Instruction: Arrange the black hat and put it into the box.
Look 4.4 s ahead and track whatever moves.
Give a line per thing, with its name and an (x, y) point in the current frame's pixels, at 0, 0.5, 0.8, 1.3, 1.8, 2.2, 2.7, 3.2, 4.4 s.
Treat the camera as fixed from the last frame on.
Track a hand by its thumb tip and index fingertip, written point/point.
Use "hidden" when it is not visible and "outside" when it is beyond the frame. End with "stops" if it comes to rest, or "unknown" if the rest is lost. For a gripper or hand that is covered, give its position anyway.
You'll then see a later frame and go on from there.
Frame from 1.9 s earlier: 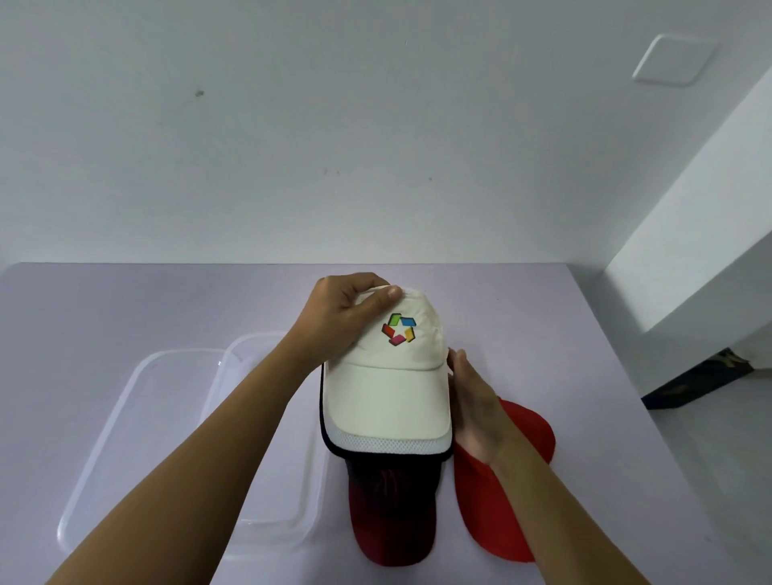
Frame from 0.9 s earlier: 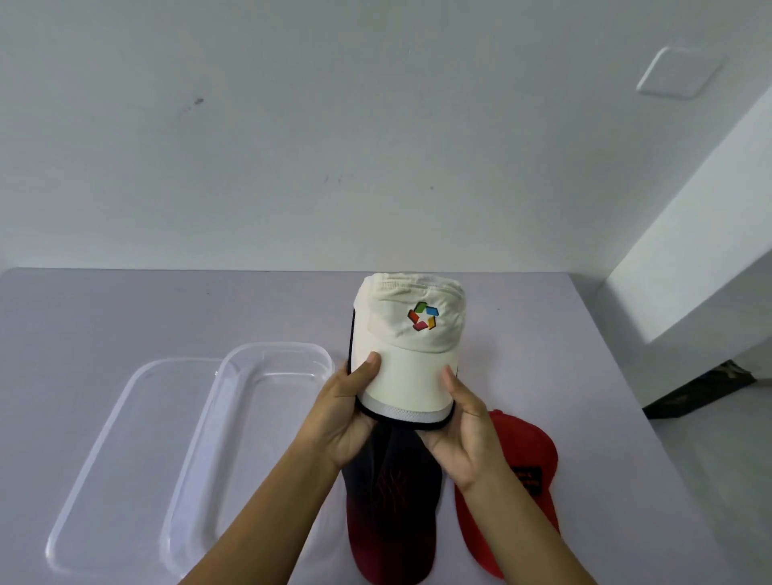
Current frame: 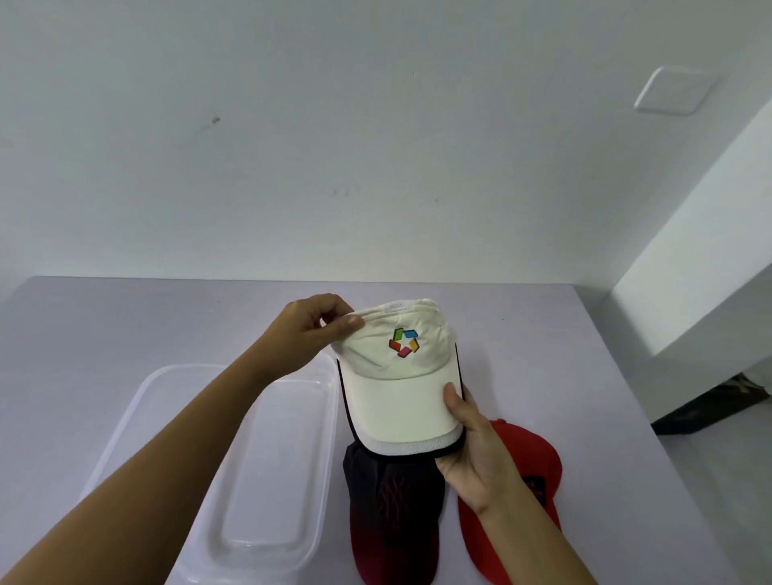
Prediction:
white cap with colorful star logo: (399, 376) (394, 375) (382, 380) (385, 384) (379, 397) (377, 393) (401, 352) (401, 371) (396, 368)
left hand: (359, 317)/(355, 327) (386, 303)/(371, 312) (401, 317)/(361, 330) (409, 314)/(372, 328) (411, 304)/(371, 330) (369, 256)/(355, 292) (378, 371)/(385, 372) (370, 384)/(375, 382) (381, 347)/(374, 328)
right hand: (439, 386)/(423, 365) (428, 381)/(421, 358) (420, 382)/(416, 359) (413, 386)/(418, 356) (400, 399)/(404, 370) (415, 396)/(407, 378) (428, 366)/(418, 367) (420, 382)/(428, 387) (417, 358)/(423, 341)

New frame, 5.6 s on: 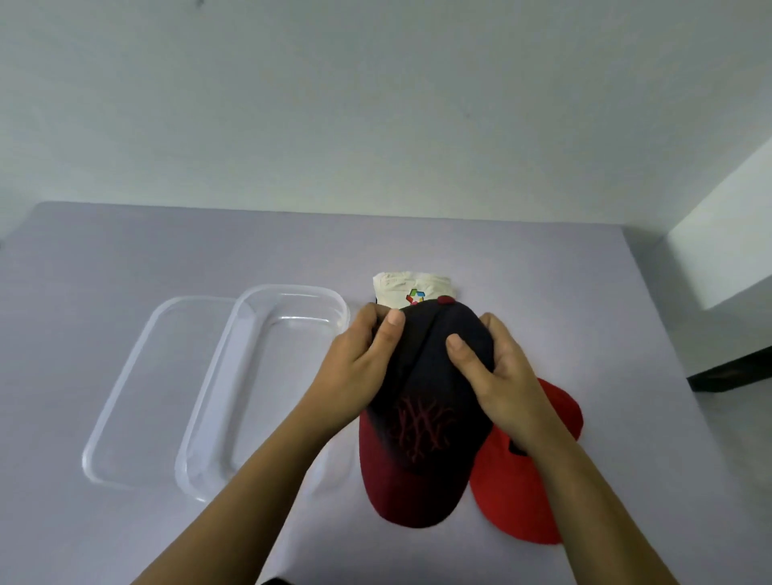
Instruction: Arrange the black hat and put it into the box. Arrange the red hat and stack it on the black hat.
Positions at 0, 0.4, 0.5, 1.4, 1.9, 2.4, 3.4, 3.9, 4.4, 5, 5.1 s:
black cap with maroon brim: (422, 410) (418, 404) (422, 414) (244, 446) (231, 412) (276, 395) (274, 411) stops
red cap with black patch: (521, 468) (521, 468) (521, 468) (521, 468) (521, 468) (521, 468) (521, 468) (520, 454) (470, 476) (451, 469) (452, 469)
left hand: (400, 309)/(398, 341) (400, 287)/(377, 336) (402, 303)/(384, 345) (197, 288)/(183, 334) (167, 380)/(193, 370) (243, 384)/(257, 377) (410, 338)/(409, 319) (519, 405)/(511, 400) (453, 390)/(456, 408) (446, 387)/(449, 403) (443, 386)/(448, 399)
right hand: (444, 340)/(456, 343) (454, 343)/(467, 352) (457, 345)/(468, 356) (240, 351)/(218, 324) (225, 318)/(230, 331) (276, 338)/(294, 349) (455, 340)/(461, 327) (547, 430)/(567, 401) (516, 422)/(517, 440) (487, 406)/(483, 416) (485, 403)/(477, 403)

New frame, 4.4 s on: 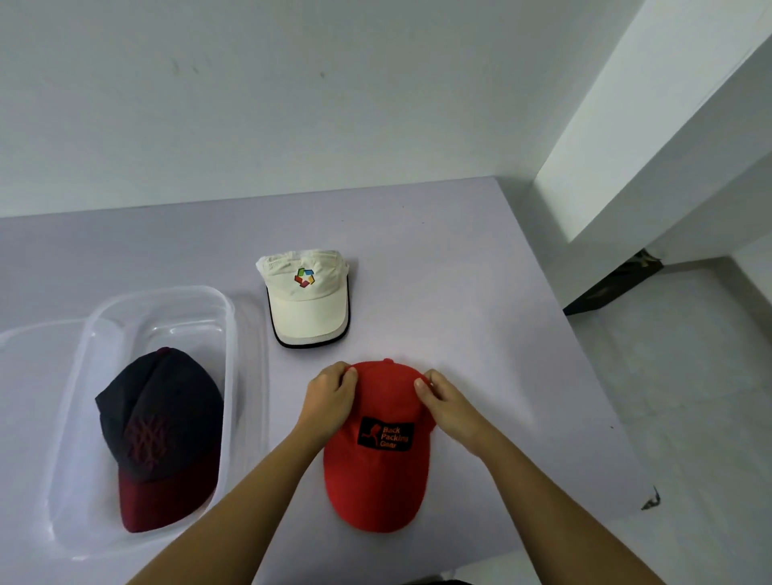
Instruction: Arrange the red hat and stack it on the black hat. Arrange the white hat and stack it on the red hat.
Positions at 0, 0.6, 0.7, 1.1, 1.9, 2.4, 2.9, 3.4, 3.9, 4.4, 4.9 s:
black cap with maroon brim: (163, 437) (163, 437) (163, 437) (163, 437) (163, 437) (128, 444) (130, 450) (154, 443) (163, 442) (173, 445) (173, 445)
red cap with black patch: (380, 441) (360, 440) (360, 440) (359, 448) outside (30, 251) (116, 353) (130, 345) (135, 341) stops
left hand: (351, 365)/(358, 381) (343, 363)/(349, 378) (339, 363)/(347, 374) (360, 410)/(362, 399) outside/(11, 259) (35, 264)/(44, 253) (98, 388)/(109, 384) (96, 354)/(125, 332) (114, 370)/(114, 339) (218, 275)/(211, 245) (286, 262)/(279, 267)
right hand: (413, 380)/(416, 397) (385, 372)/(382, 382) (382, 370)/(375, 371) (369, 369)/(359, 372) (182, 367)/(190, 344) (99, 446)/(129, 366) (88, 442)/(122, 377) (110, 417)/(184, 373) (121, 390)/(181, 344) (278, 312)/(315, 304) (322, 309)/(343, 325)

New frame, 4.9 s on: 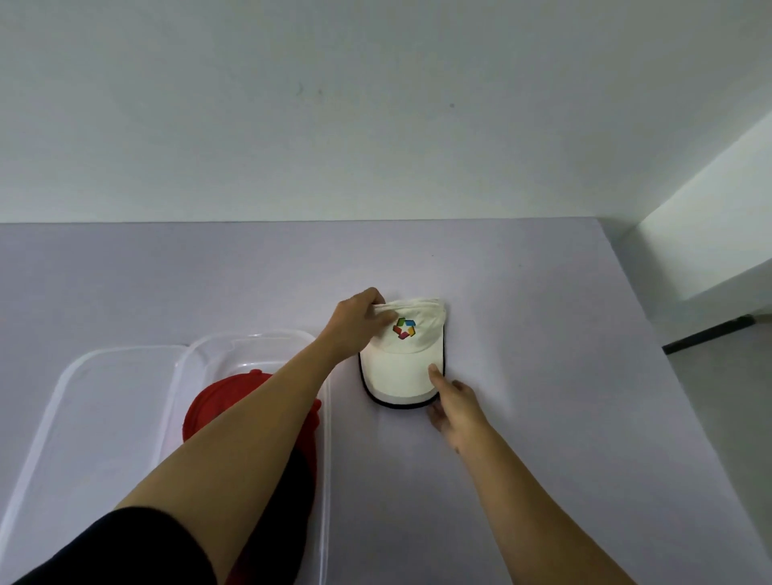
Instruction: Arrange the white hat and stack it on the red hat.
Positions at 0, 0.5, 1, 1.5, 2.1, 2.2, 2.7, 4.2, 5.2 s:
white cap with colorful star logo: (403, 351) (417, 327) (297, 320) (205, 312) (161, 298) (172, 296) (237, 369) (253, 363) (249, 364)
black cap with maroon brim: (281, 519) (281, 519) (281, 519) (281, 519) (257, 503) (253, 511) (233, 521) (242, 505) (242, 505)
red cap with black patch: (232, 400) (232, 400) (232, 400) (232, 400) (202, 407) (192, 421) (168, 446) (226, 402) (226, 402)
left hand: (395, 311)/(384, 314) (378, 287)/(367, 297) (230, 255)/(231, 266) (130, 302)/(166, 270) (119, 298)/(83, 286) (133, 299)/(97, 284) (208, 388)/(183, 375) (216, 357)/(219, 345) (83, 426)/(36, 423)
right hand: (426, 365)/(437, 379) (435, 354)/(431, 322) (322, 346)/(319, 311) (213, 346)/(246, 312) (206, 484)/(259, 376) (198, 504)/(243, 390) (165, 523)/(211, 395) (284, 363)/(288, 332) (192, 506)/(225, 427)

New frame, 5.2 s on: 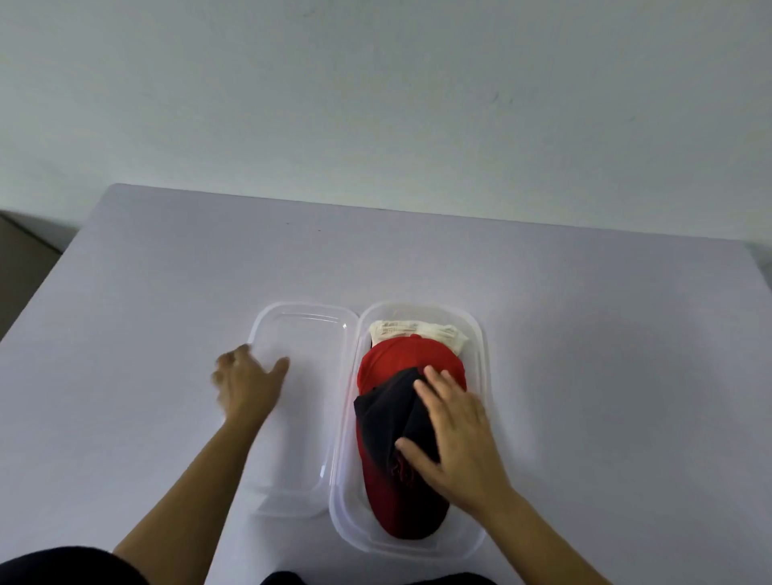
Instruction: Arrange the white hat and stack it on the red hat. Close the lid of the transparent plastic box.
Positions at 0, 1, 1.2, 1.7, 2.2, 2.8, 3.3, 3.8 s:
white cap with colorful star logo: (416, 330) (416, 330) (416, 330) (416, 330) (416, 330) (416, 330) (416, 330) (438, 282)
black cap with maroon brim: (401, 449) (401, 449) (401, 449) (401, 449) (401, 449) (401, 449) (401, 449) (426, 390)
red cap with black patch: (408, 357) (408, 357) (408, 357) (408, 357) (408, 357) (408, 357) (408, 357) (434, 305)
transparent plastic lid: (293, 408) (261, 316) (376, 347) (418, 436) (416, 433) (415, 434) (415, 429) (431, 371)
transparent plastic box: (410, 428) (410, 428) (410, 428) (410, 428) (410, 428) (410, 428) (410, 428) (429, 373)
left hand: (286, 360)/(249, 352) (209, 318)/(149, 255) (303, 336)/(269, 274) (374, 403)/(349, 366) (373, 400)/(353, 364) (371, 401)/(354, 365) (364, 417)/(331, 376) (389, 437)/(371, 401)
right hand: (401, 434)/(419, 377) (411, 410)/(443, 357) (477, 358)/(487, 329) (475, 427)/(498, 402) (470, 421)/(494, 397) (465, 424)/(483, 391) (476, 437)/(513, 407) (462, 460)/(476, 428)

